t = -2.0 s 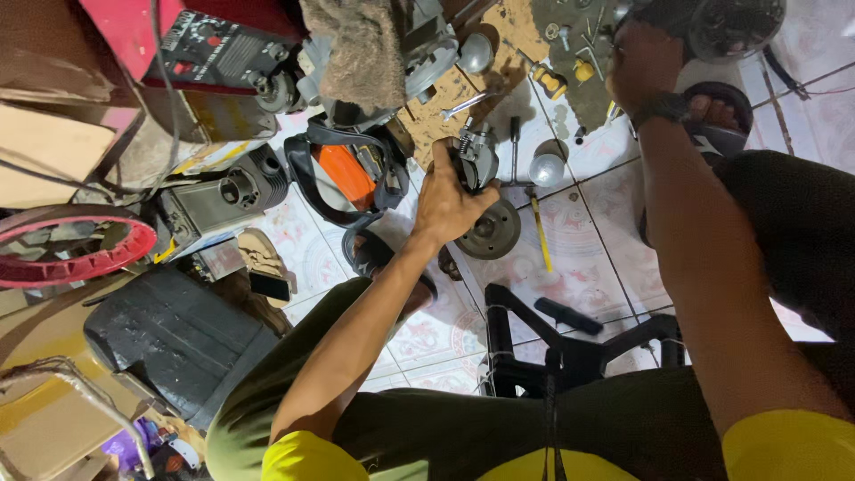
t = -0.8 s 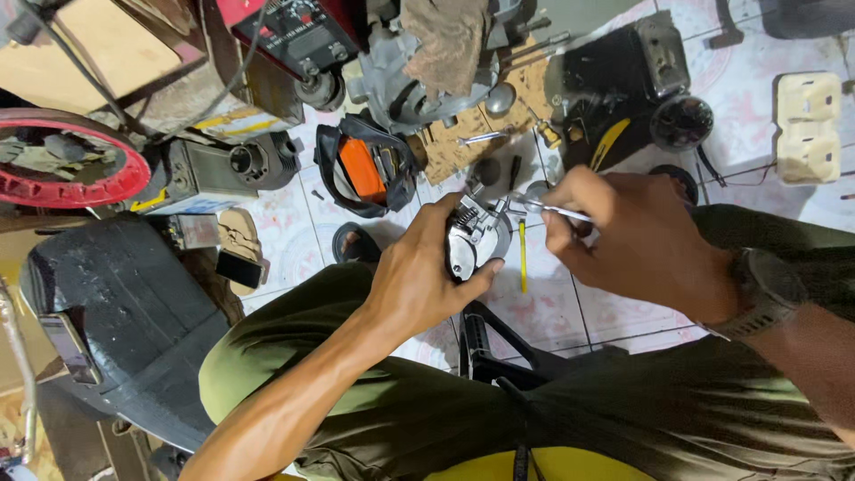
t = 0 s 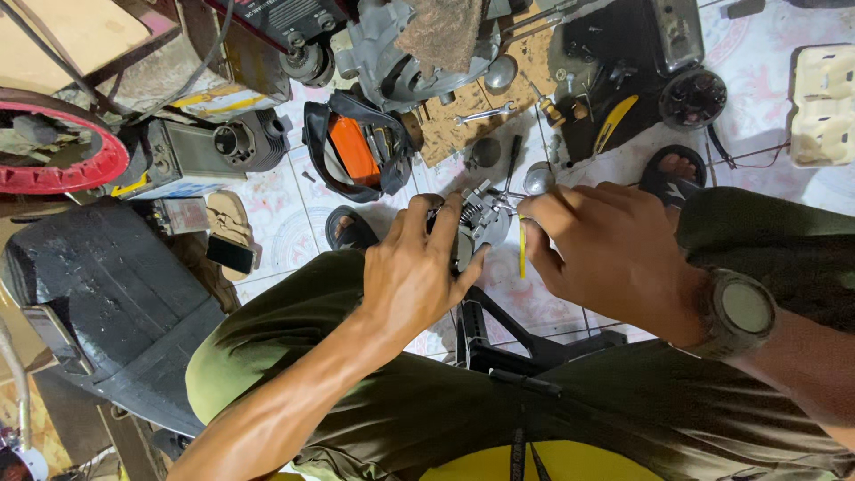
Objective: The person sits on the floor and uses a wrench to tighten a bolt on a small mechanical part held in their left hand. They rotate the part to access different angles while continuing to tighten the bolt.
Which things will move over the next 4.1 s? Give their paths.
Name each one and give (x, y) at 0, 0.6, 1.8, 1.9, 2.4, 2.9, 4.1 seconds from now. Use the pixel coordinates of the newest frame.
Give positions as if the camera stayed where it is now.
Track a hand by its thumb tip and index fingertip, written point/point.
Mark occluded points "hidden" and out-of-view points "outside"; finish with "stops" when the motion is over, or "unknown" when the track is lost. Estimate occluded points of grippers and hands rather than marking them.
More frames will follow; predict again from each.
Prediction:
left hand: (482, 247)/(455, 194) (495, 254)/(461, 212) (481, 245)/(448, 188) (482, 247)/(451, 194) (491, 258)/(467, 199) (483, 252)/(451, 204) (480, 260)/(454, 201)
right hand: (529, 218)/(533, 218) (534, 237)/(505, 186) (531, 215)/(524, 200) (529, 221)/(521, 209) (529, 211)/(537, 205) (535, 204)/(527, 190) (536, 198)/(532, 191)

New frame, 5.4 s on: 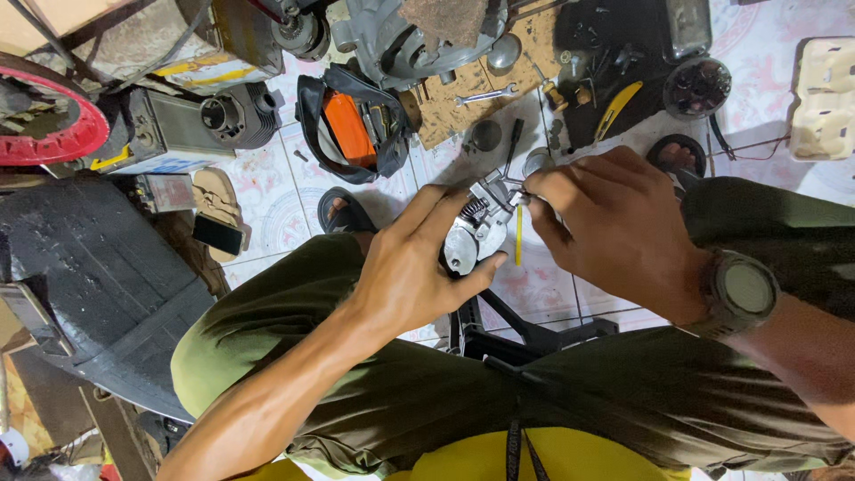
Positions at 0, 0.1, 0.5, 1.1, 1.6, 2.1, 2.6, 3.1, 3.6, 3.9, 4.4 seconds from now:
small silver wrench: (529, 194) (536, 185) (538, 186) (528, 190) (542, 177) (525, 191) (530, 198) (542, 166) (525, 190) (524, 189) (546, 174)
left hand: (500, 256)/(475, 190) (493, 250)/(465, 187) (479, 236)/(448, 176) (483, 237)/(453, 178) (488, 245)/(460, 179) (478, 237)/(448, 182) (489, 251)/(465, 186) (480, 245)/(452, 184) (480, 242)/(451, 181) (483, 241)/(451, 183) (487, 245)/(457, 186)
right hand: (531, 195)/(539, 187) (548, 177)/(549, 177) (543, 199)/(533, 184) (528, 207)/(522, 195) (550, 178)/(555, 174) (526, 202)/(521, 194) (534, 198)/(537, 197) (550, 177)/(540, 161) (532, 203)/(529, 201) (535, 199)/(531, 200) (554, 174)/(551, 171)

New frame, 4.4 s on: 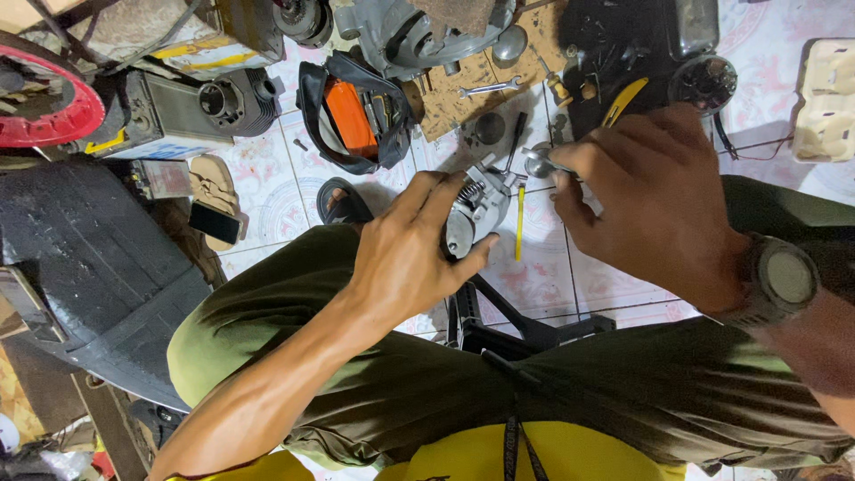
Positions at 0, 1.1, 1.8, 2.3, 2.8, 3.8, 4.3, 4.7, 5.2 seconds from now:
small silver wrench: (556, 164) (534, 196) (538, 189) (527, 183) (539, 176) (533, 179) (548, 174) (528, 177) (529, 178)
left hand: (493, 236)/(463, 174) (496, 247)/(473, 182) (479, 233)/(449, 174) (482, 232)/(455, 176) (497, 244)/(476, 175) (481, 228)/(451, 169) (493, 236)/(462, 167) (476, 228)/(446, 170) (487, 233)/(457, 172)
right hand: (564, 164)/(561, 161) (537, 198)/(543, 193) (542, 200)/(544, 202) (536, 214)/(529, 198) (549, 181)/(551, 175) (525, 226)/(520, 191) (551, 170)/(554, 168) (538, 195)/(525, 181) (546, 187)/(537, 182)

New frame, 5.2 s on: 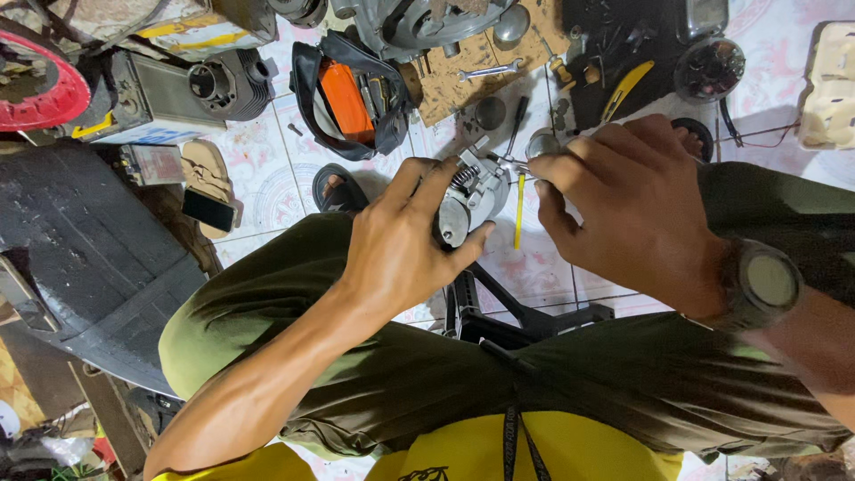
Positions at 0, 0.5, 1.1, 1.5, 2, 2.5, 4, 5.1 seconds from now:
small silver wrench: (532, 167) (543, 137) (528, 174) (528, 170) (554, 133) (532, 170) (533, 177) (536, 164)
right hand: (549, 176)/(540, 170) (558, 162)/(546, 137) (539, 191)/(536, 192) (541, 187)/(537, 176) (571, 142)/(563, 137) (545, 198)/(536, 175) (543, 186)/(546, 196) (546, 193)/(539, 166)

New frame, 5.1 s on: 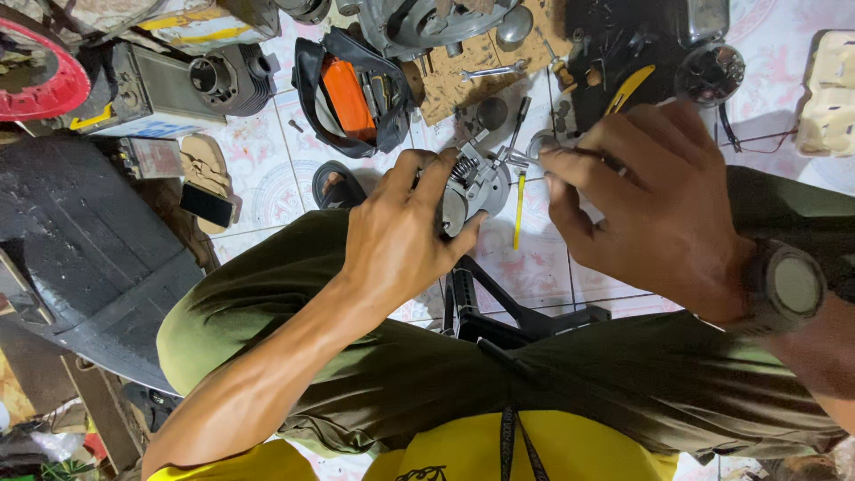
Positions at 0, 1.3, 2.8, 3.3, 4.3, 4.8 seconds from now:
small silver engine part with spring: (466, 188) (467, 188) (467, 190) (471, 198) (466, 185) (480, 267)
small silver wrench: (542, 162) (544, 166) (539, 167) (544, 168) (536, 168) (563, 220)
left hand: (479, 215)/(450, 152) (477, 216)/(453, 153) (479, 215)/(454, 151) (498, 225)/(465, 158) (473, 208)/(449, 157) (508, 291)/(475, 231)
right hand: (551, 191)/(546, 164) (555, 168)/(546, 167) (550, 183)/(540, 160) (557, 161)/(561, 162) (548, 170)/(548, 179) (565, 226)/(570, 214)

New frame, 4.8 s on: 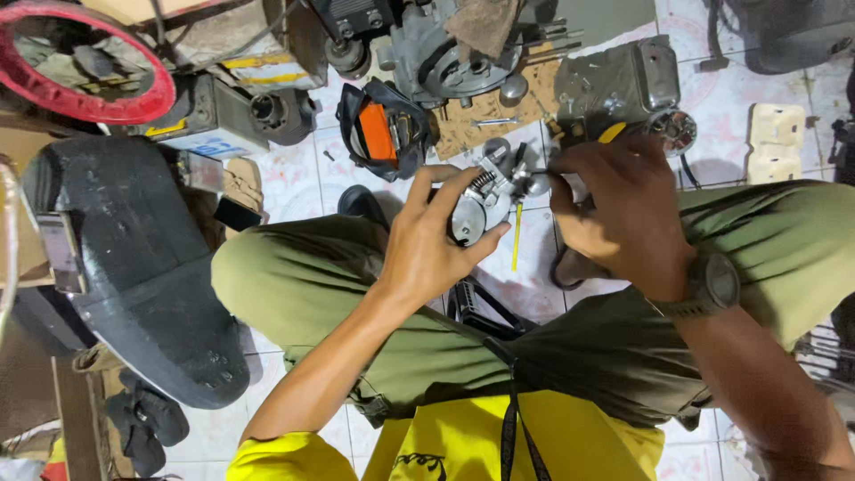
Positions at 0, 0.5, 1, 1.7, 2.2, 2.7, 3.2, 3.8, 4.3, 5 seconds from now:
small silver engine part with spring: (481, 203) (489, 243) (494, 254) (489, 271) (483, 273) (484, 271) (485, 271) (482, 263) (486, 265) (480, 259)
small silver wrench: (552, 174) (573, 210) (565, 243) (551, 236) (554, 229) (582, 231) (571, 236) (565, 239) (568, 251) (552, 237)
left hand: (502, 226)/(478, 172) (511, 272)/(485, 214) (510, 275)/(487, 229) (511, 292)/(479, 245) (507, 296)/(474, 241) (510, 296)/(480, 243) (511, 294)/(482, 241) (505, 286)/(477, 235) (511, 286)/(482, 235) (507, 281)/(476, 228)
right hand: (554, 181)/(557, 167) (585, 212)/(584, 213) (577, 238)/(568, 244) (547, 239)/(554, 232) (545, 231)/(557, 226) (580, 242)/(587, 232) (578, 243)/(580, 235) (576, 247)/(583, 240) (570, 250)/(568, 245) (544, 237)/(551, 231)

